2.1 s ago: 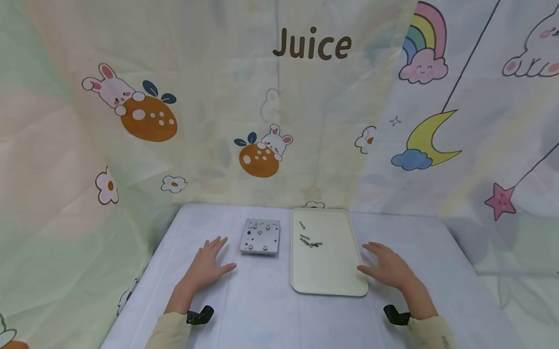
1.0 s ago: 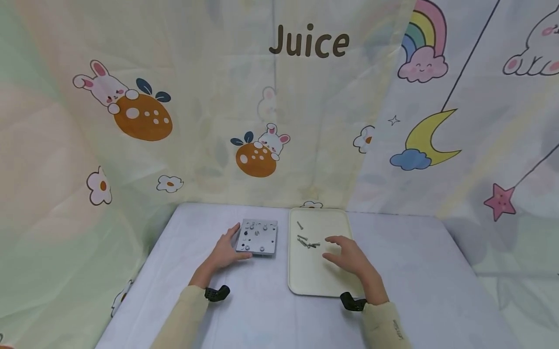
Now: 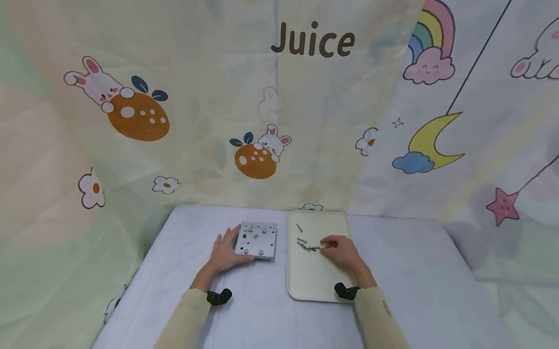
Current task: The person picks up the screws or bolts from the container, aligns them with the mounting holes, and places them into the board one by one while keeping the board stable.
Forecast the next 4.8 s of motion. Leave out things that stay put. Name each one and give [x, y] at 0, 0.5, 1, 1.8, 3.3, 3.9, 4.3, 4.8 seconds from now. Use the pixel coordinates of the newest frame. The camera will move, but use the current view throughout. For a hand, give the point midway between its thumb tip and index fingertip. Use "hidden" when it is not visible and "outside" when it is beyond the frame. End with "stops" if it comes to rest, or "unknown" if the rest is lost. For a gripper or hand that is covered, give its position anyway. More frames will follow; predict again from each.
small metal screw: [316, 247] [317, 248] [317, 246] [318, 231] [272, 227] stops
right hand: [323, 248] [321, 250] [322, 250] [319, 231] [272, 225] stops

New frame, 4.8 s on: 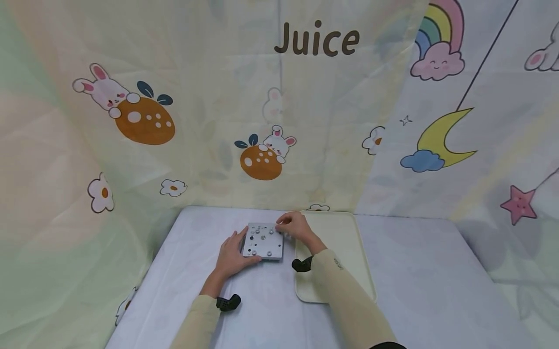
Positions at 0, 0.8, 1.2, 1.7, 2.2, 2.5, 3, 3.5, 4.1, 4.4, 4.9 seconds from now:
small metal screw: [320, 250] [320, 250] [320, 250] [320, 250] [319, 250] [318, 248] [317, 245] [308, 238] [278, 230] [268, 230] [262, 227]
right hand: [277, 226] [301, 224] [319, 232] [326, 248] [320, 252] [318, 252] [321, 247] [311, 239] [279, 230] [269, 230] [263, 227]

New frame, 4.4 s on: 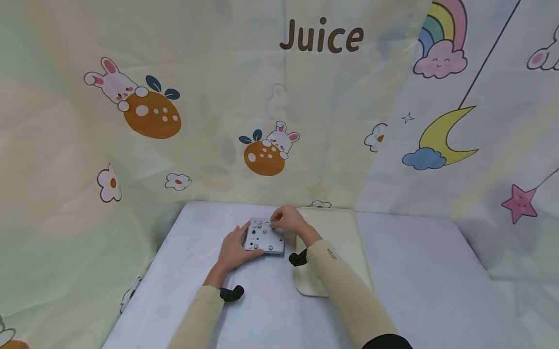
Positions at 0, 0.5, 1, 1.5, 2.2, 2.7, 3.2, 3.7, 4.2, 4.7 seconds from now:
right hand: [272, 225] [265, 221] [266, 221] [266, 223] [283, 217] [310, 220] [318, 234] [321, 249] stops

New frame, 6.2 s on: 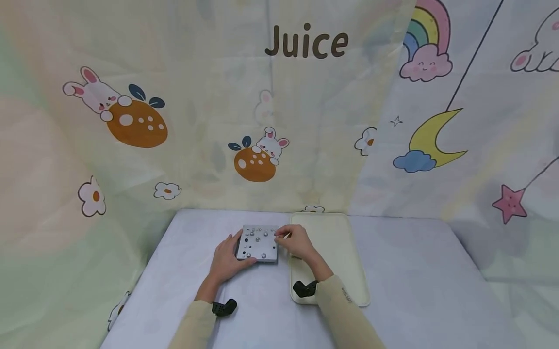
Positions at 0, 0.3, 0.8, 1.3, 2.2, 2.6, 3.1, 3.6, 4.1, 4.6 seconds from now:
small metal screw: [299, 254] [299, 254] [299, 254] [299, 254] [299, 254] [299, 254] [291, 259] [290, 256] [282, 250] [271, 236]
right hand: [276, 239] [274, 242] [274, 243] [275, 244] [295, 250] [296, 254] [295, 258] [296, 258] [288, 249] [278, 237]

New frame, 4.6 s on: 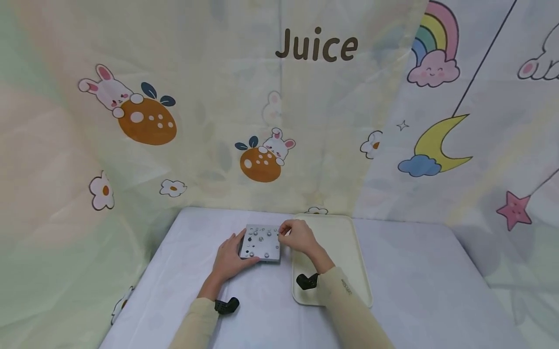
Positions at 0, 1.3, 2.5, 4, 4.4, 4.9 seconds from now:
small metal screw: hidden hidden [308, 244] [310, 238] [290, 237] [264, 237]
right hand: [282, 237] [280, 232] [316, 246] [311, 238] [291, 237] [265, 237]

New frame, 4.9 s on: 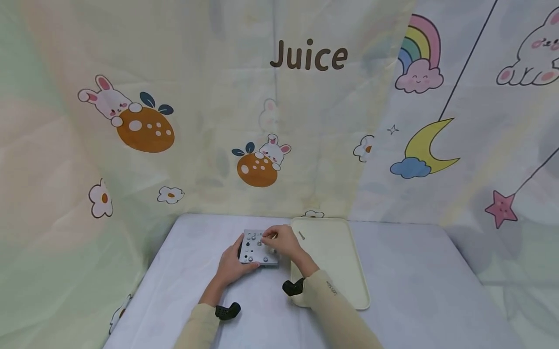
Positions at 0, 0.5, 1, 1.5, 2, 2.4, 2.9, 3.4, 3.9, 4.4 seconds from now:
small metal screw: [262, 240] [251, 245] [249, 248] [249, 248] hidden hidden hidden hidden hidden hidden
right hand: [263, 240] [251, 244] [249, 247] [249, 247] [266, 237] [290, 232] [311, 237] [306, 240] [307, 238] [298, 230]

